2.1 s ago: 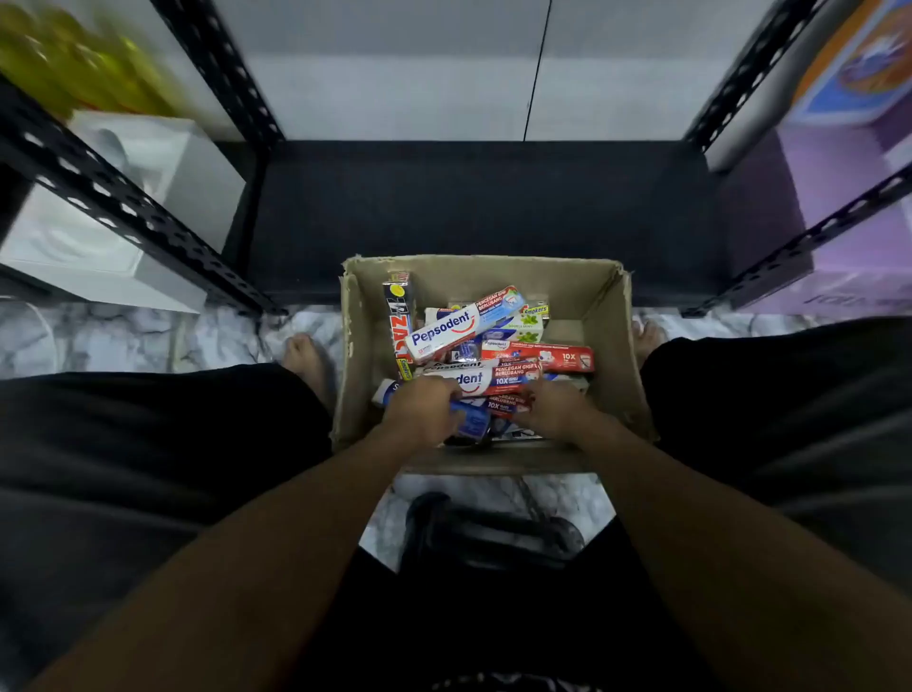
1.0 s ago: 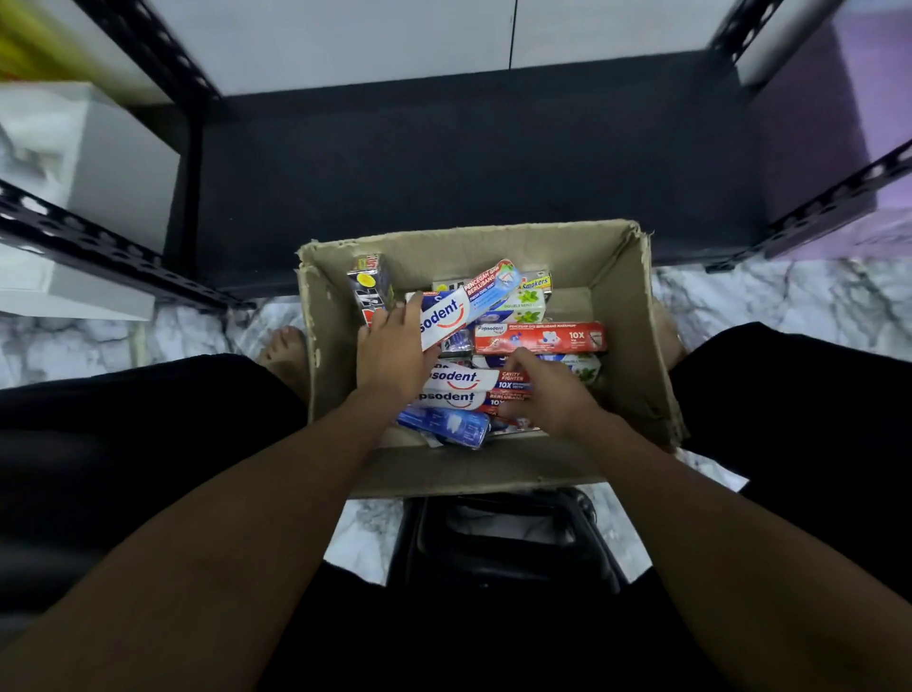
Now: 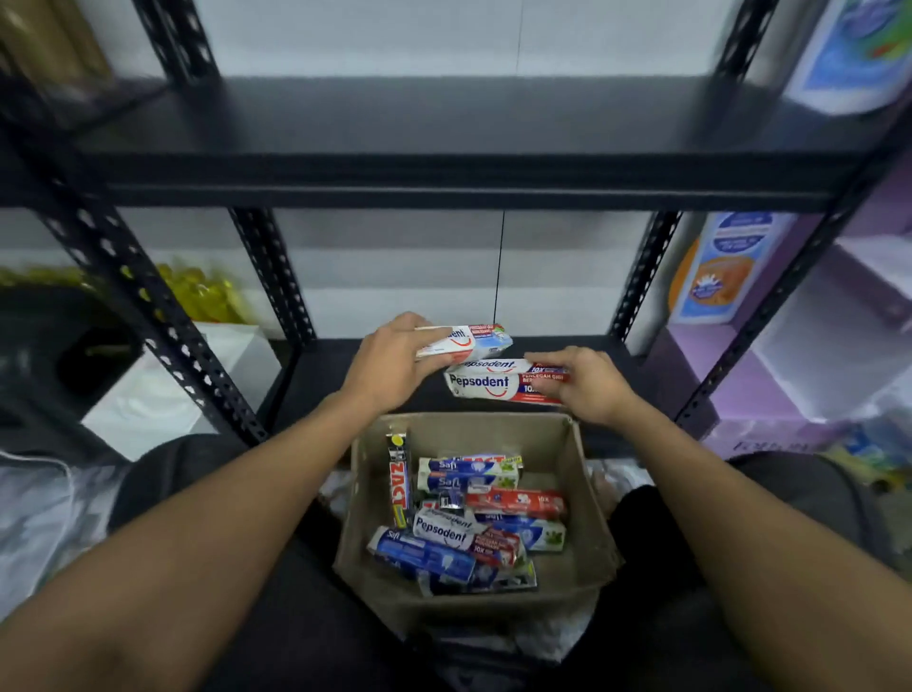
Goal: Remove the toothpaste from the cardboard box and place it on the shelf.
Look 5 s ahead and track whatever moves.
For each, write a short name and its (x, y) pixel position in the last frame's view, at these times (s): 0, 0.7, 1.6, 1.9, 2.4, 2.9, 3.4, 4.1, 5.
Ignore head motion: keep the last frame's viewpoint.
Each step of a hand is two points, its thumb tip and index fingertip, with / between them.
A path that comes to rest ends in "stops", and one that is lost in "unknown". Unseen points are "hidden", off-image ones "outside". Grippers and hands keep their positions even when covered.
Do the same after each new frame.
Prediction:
white and light blue Pepsodent toothpaste box: (463, 342) (454, 70) (399, 93) (397, 76) (392, 77) (384, 76) (392, 71) (390, 59) (390, 59)
white and red Pepsodent toothpaste box: (506, 381) (576, 129) (562, 72) (555, 62) (566, 65) (574, 63) (573, 65) (573, 34) (573, 34)
left hand: (452, 357)/(449, 331) (419, 78)/(415, 33) (378, 113)/(372, 80) (385, 99)/(376, 63) (367, 93)/(362, 70) (336, 85)/(340, 62) (347, 84)/(346, 61) (406, 80)/(404, 55) (442, 427)/(441, 411)
right hand: (534, 382)/(528, 357) (629, 120)/(610, 105) (589, 109)/(595, 82) (576, 102)/(580, 83) (625, 89)/(627, 52) (628, 89)/(622, 75) (617, 90)/(615, 79) (540, 97)/(551, 65) (487, 440)/(484, 416)

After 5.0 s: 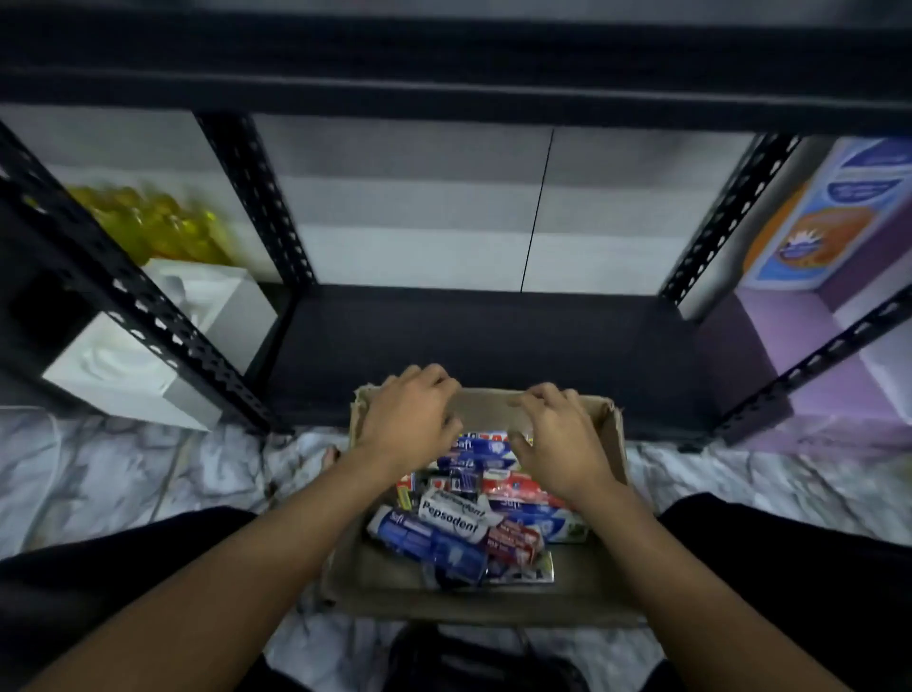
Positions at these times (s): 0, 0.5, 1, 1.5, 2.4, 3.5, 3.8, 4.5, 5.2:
blue Safi toothpaste box: (426, 544) (437, 542) (440, 545) (451, 516) (330, 152) outside outside outside outside
white and red Pepsodent toothpaste box: (479, 526) (475, 515) (473, 515) (491, 482) hidden outside outside outside outside
left hand: (458, 415)/(456, 392) (437, 569)/(434, 539) (425, 560)/(429, 516) (438, 535)/(437, 502) (329, 201)/(368, 100) outside outside outside outside
right hand: (515, 433)/(512, 401) (510, 556)/(517, 523) (503, 557)/(510, 523) (525, 507)/(520, 476) (735, 84)/(691, 41) outside outside outside outside

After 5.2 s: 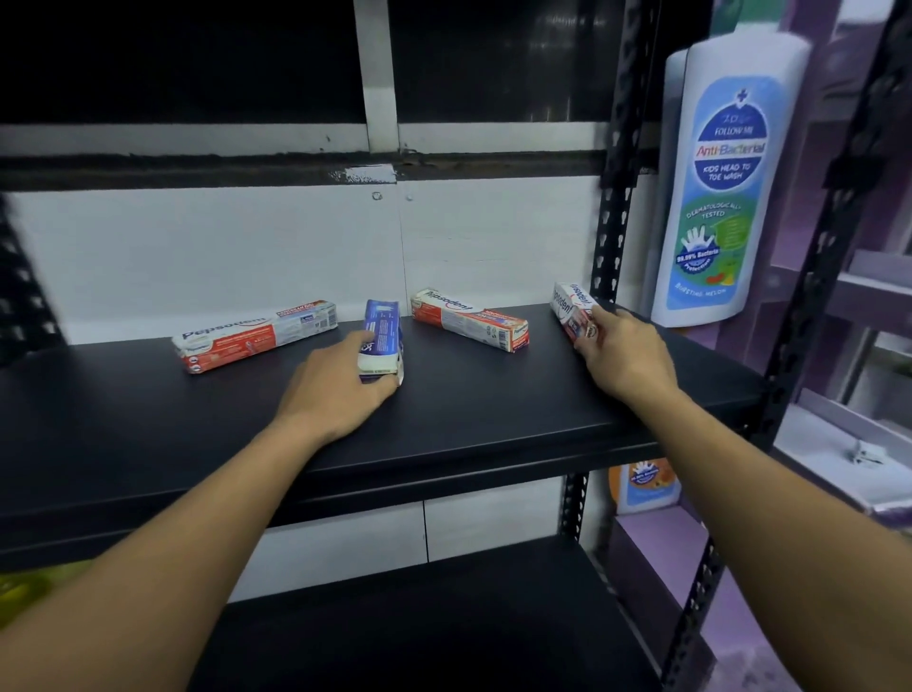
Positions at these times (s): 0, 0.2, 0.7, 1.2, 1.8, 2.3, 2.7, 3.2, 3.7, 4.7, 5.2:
blue Safi toothpaste box: outside outside outside outside outside outside outside outside (145, 594) (245, 373) (275, 348)
left hand: (399, 372)/(375, 334) (394, 367)/(375, 327) (404, 509)/(398, 451) outside outside outside outside outside outside outside (11, 394)/outside
right hand: (585, 334)/(595, 311) (581, 346)/(588, 321) (463, 500)/(463, 438) outside outside outside outside outside (226, 561)/(237, 498) (260, 429)/(262, 391) (277, 389)/(282, 370)

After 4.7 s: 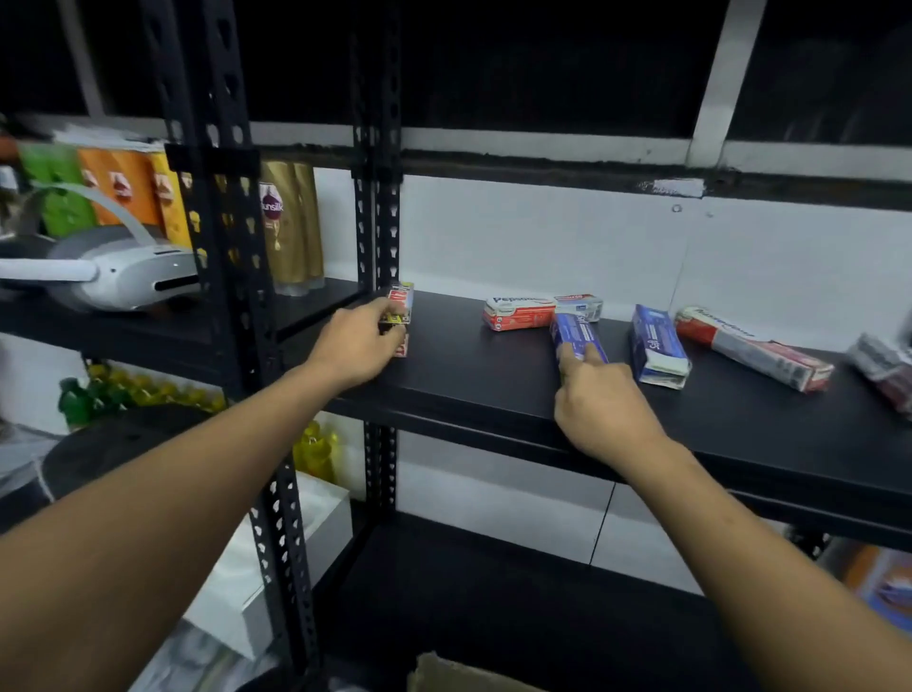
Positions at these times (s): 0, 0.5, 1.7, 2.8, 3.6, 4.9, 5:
blue Safi toothpaste box: (577, 342) (588, 329) (595, 354) stops
left hand: (402, 325)/(402, 310) (411, 315)/(392, 303) (513, 506)/(509, 472) outside outside outside outside
right hand: (574, 390)/(573, 361) (576, 362)/(575, 347) (575, 545)/(575, 488) outside outside outside outside

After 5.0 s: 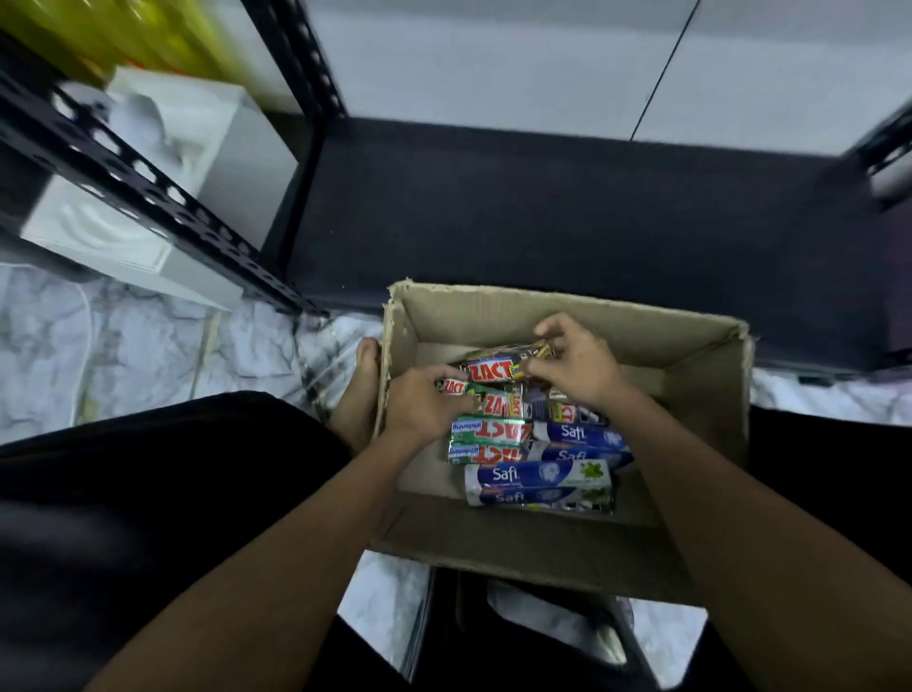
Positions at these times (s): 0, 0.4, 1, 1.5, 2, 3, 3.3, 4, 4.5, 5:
green Zact toothpaste box: (480, 398) (453, 321) hidden hidden outside outside stops
black Zact Smokers toothpaste box: (506, 364) (553, 289) hidden hidden hidden hidden hidden hidden hidden hidden
green Zact toothpaste box: (490, 441) (490, 441) (490, 441) (490, 441) (490, 441) (490, 441) (490, 441) (490, 441) (491, 440) (508, 437)
blue Safi toothpaste box: (580, 442) (580, 442) (580, 442) (580, 442) (580, 442) (580, 442) (580, 442) (582, 447) (581, 447) (555, 423)
left hand: (479, 406)/(470, 383) (450, 340)/(451, 305) unknown
right hand: (523, 368)/(533, 338) (597, 299)/(596, 260) unknown

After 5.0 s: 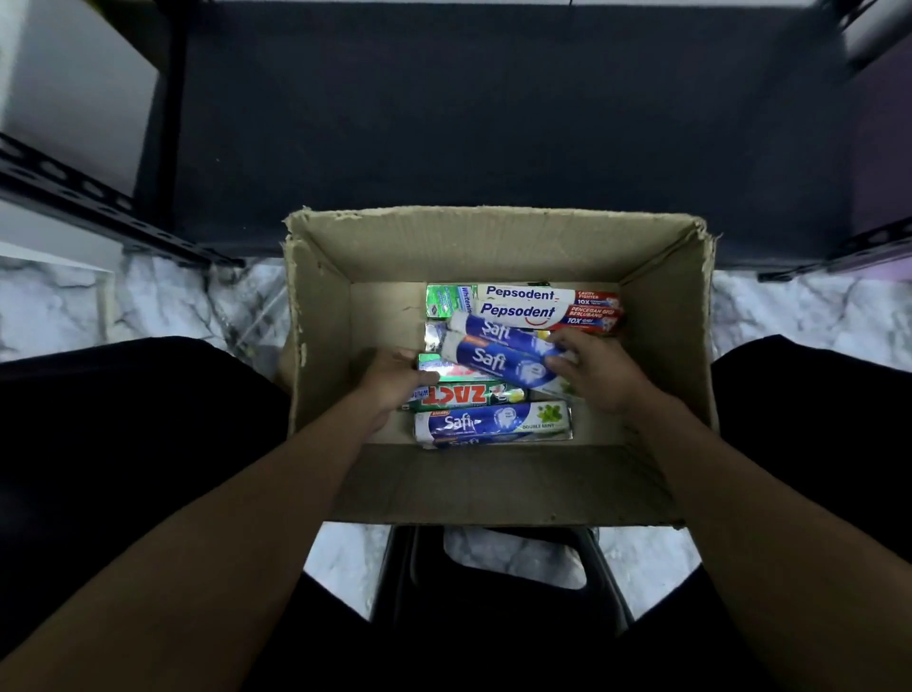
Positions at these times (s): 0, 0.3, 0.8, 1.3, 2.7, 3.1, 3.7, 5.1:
green Zact toothpaste box: (456, 374) (465, 369) (485, 368) (511, 284) hidden hidden hidden hidden
blue Safi toothpaste box: (506, 352) (500, 349) (508, 335) (779, 268) hidden hidden hidden hidden
left hand: (440, 379)/(429, 365) (464, 376)/(444, 355) (482, 381)/(473, 353) (519, 315)/(530, 237) unknown
right hand: (547, 358)/(546, 345) (538, 342)/(544, 330) (542, 378)/(549, 330) (743, 300)/(779, 177) unknown

